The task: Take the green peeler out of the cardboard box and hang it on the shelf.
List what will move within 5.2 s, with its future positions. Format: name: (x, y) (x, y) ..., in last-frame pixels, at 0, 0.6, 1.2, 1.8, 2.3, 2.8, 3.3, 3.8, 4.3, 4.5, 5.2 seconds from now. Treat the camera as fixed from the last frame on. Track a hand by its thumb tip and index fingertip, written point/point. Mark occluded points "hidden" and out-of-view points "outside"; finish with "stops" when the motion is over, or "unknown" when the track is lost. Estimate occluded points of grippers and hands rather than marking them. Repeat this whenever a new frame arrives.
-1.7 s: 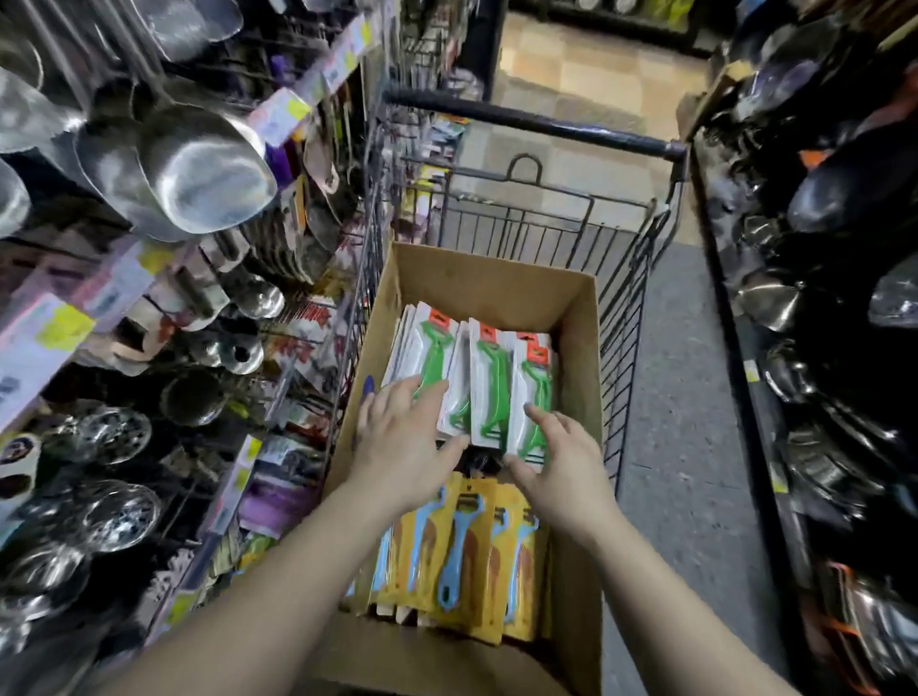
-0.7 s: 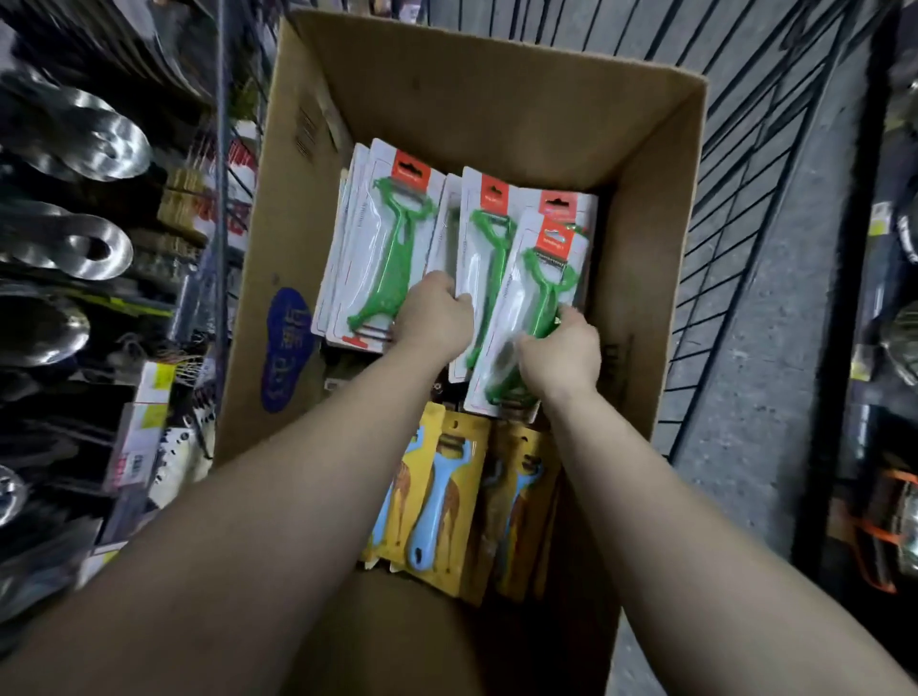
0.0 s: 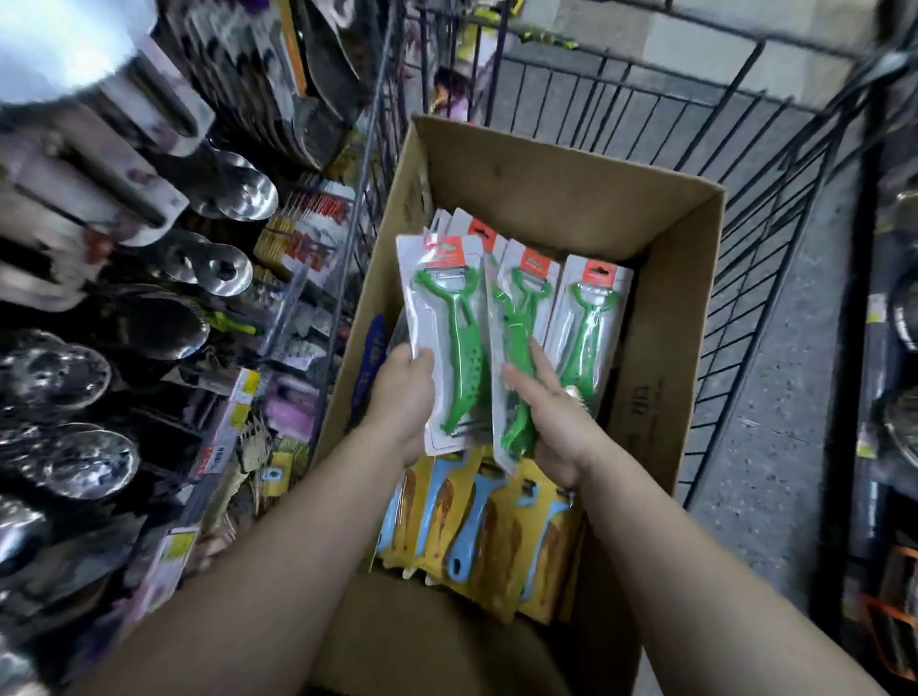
packaged green peeler: (452, 342) (368, 454) outside outside hidden hidden hidden hidden hidden hidden hidden
packaged green peeler: (514, 359) (475, 446) outside outside hidden hidden hidden hidden hidden hidden hidden
left hand: (432, 344)/(443, 344) (400, 458)/(391, 441) outside outside unknown
right hand: (506, 362)/(529, 334) (456, 461)/(491, 416) outside/(488, 612) outside unknown

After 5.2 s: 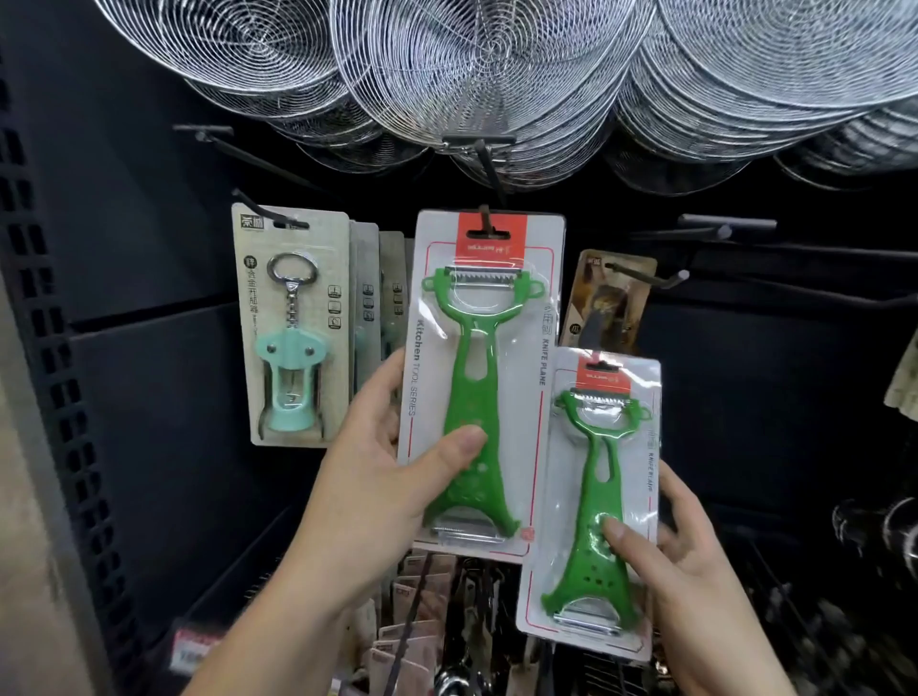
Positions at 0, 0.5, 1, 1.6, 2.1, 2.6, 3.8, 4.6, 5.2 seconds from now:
packaged green peeler: (479, 385) (497, 348) (503, 333) (500, 285) hidden hidden hidden hidden hidden
packaged green peeler: (594, 502) (609, 514) (607, 519) (509, 446) (473, 368) (478, 373) (504, 332) hidden hidden
left hand: (480, 451)/(440, 352) (509, 369)/(452, 321) (501, 363)/(436, 332) (522, 545)/(442, 413) (502, 529)/(390, 384) (487, 507)/(403, 373) (488, 489)/(459, 441) outside unknown
right hand: (598, 528)/(626, 449) (615, 546)/(641, 465) (615, 553)/(640, 472) (513, 505)/(553, 408) (470, 510)/(552, 367) (482, 485)/(550, 355) (508, 461)/(539, 431) outside unknown

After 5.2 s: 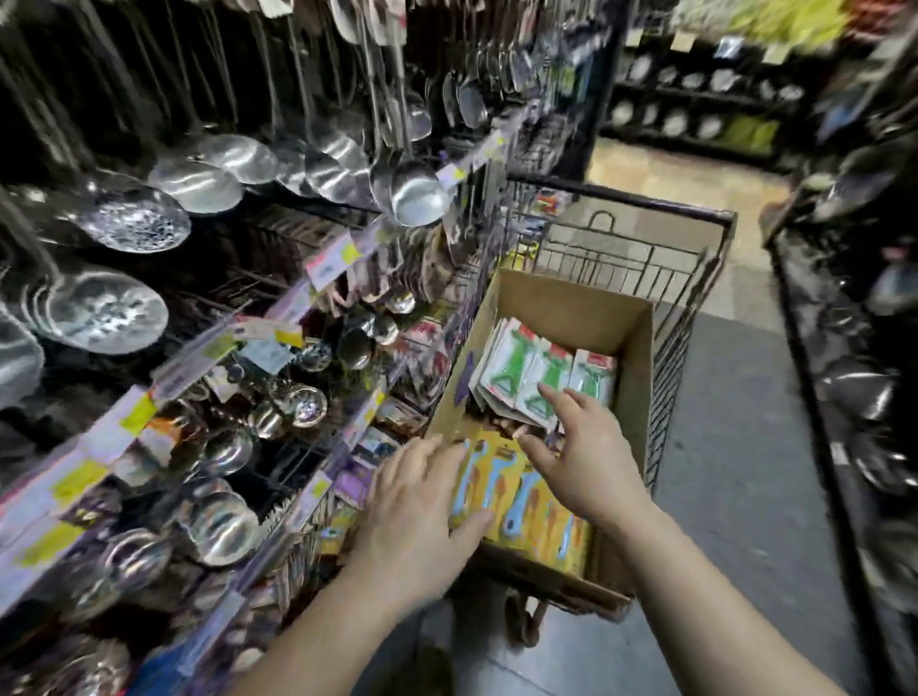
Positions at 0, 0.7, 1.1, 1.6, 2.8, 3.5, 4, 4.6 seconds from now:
packaged green peeler: (511, 364) (511, 364) (511, 364) (511, 364) (495, 370) (502, 361) (428, 420) outside
packaged green peeler: (546, 383) (546, 383) (546, 383) (546, 383) (544, 375) (571, 356) (516, 389) outside
left hand: (493, 501)/(468, 433) (531, 349)/(518, 326) (527, 373)/(513, 353) (533, 363)/(515, 339) (522, 361)/(464, 337) (547, 352)/(476, 324) (498, 424)/(396, 393) unknown
right hand: (519, 435)/(539, 381) (560, 385)/(578, 363) (557, 356)/(571, 343) (546, 380)/(563, 371) (538, 358)/(562, 360) (568, 339)/(585, 333) (525, 382)/(540, 357) outside

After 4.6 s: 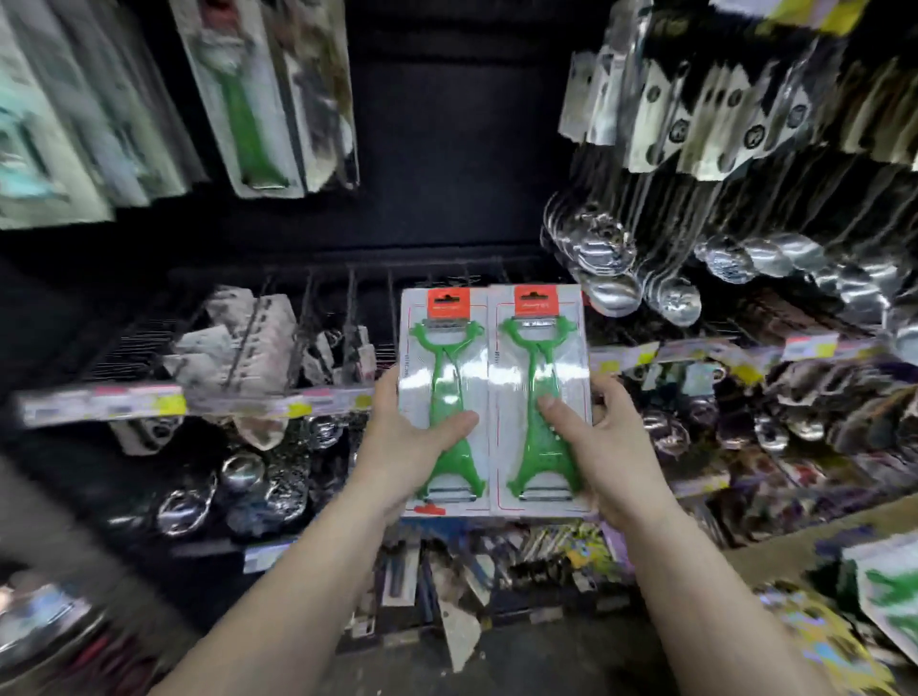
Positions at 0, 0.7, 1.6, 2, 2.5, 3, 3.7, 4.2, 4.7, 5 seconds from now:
packaged green peeler: (445, 402) (196, 322) (90, 205) (23, 155) (35, 160) (34, 162) (43, 177) (46, 181) (51, 176) (78, 176)
packaged green peeler: (539, 400) (288, 301) (203, 161) (137, 92) (141, 76) (159, 79) (185, 89) (207, 97) (237, 99) (203, 81)
left hand: (488, 408)/(415, 356) (200, 329)/(156, 281) (98, 218)/(2, 153) (29, 177)/outside (32, 177)/outside (34, 186)/outside (44, 202)/outside (48, 205)/outside (51, 200)/outside (79, 198)/outside
right hand: (538, 395)/(560, 368) (296, 303)/(316, 265) (215, 184)/(235, 126) (150, 136)/(187, 43) (153, 118)/(179, 27) (166, 125)/(196, 34) (194, 123)/(233, 53) (207, 126)/(247, 68) (233, 121)/(279, 80) (213, 116)/(257, 76)

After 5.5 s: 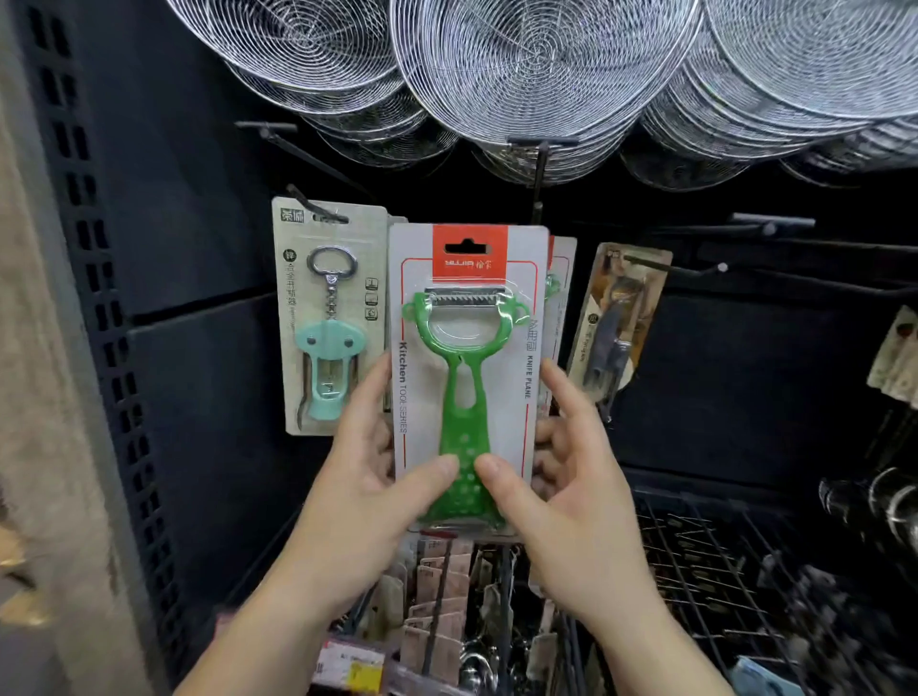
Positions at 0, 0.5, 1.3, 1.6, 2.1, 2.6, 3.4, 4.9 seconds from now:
packaged green peeler: (466, 379) (521, 357) (520, 340) (517, 333) (519, 324) stops
left hand: (465, 465)/(408, 350) (501, 418)/(471, 305) (506, 412)/(488, 396) (498, 413)/(486, 407) (563, 663)/(546, 561) outside unknown
right hand: (473, 463)/(535, 365) (535, 419)/(605, 334) (531, 367)/(571, 320) (529, 367)/(565, 327) (647, 573)/(693, 526) outside unknown

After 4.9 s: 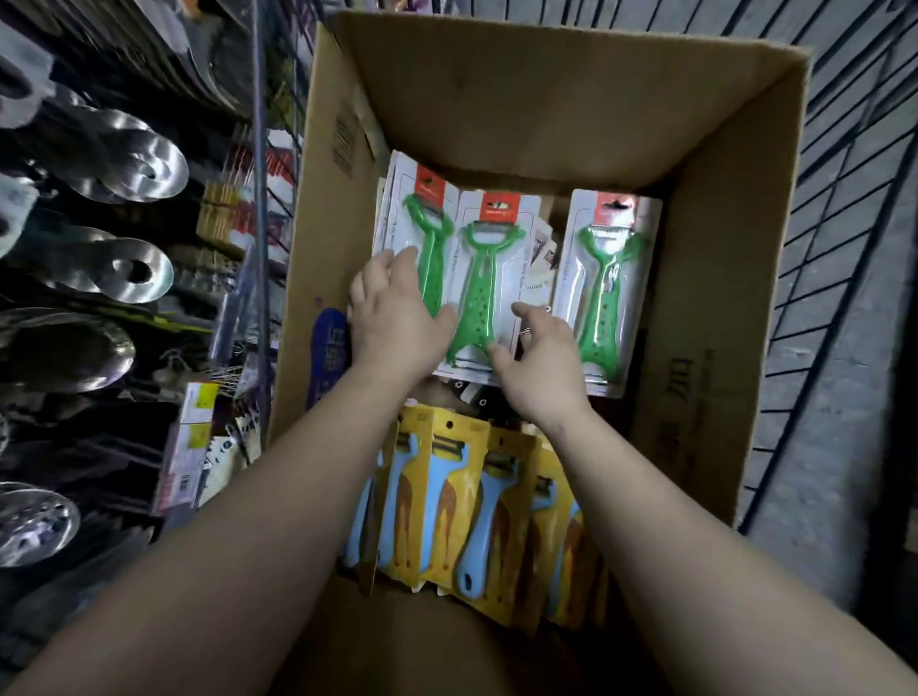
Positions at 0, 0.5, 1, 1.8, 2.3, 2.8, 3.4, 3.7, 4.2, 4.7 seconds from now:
packaged green peeler: (422, 244) (422, 260) (423, 358) (408, 513) outside outside hidden hidden hidden hidden
packaged green peeler: (485, 287) (478, 288) (500, 367) (527, 558) outside hidden hidden hidden hidden hidden
left hand: (449, 302)/(406, 244) (443, 316)/(369, 247) (451, 375)/(386, 336) (424, 623)/(353, 523) outside unknown
right hand: (491, 343)/(514, 303) (452, 307)/(517, 289) (480, 382)/(511, 373) (528, 611)/(537, 580) outside unknown

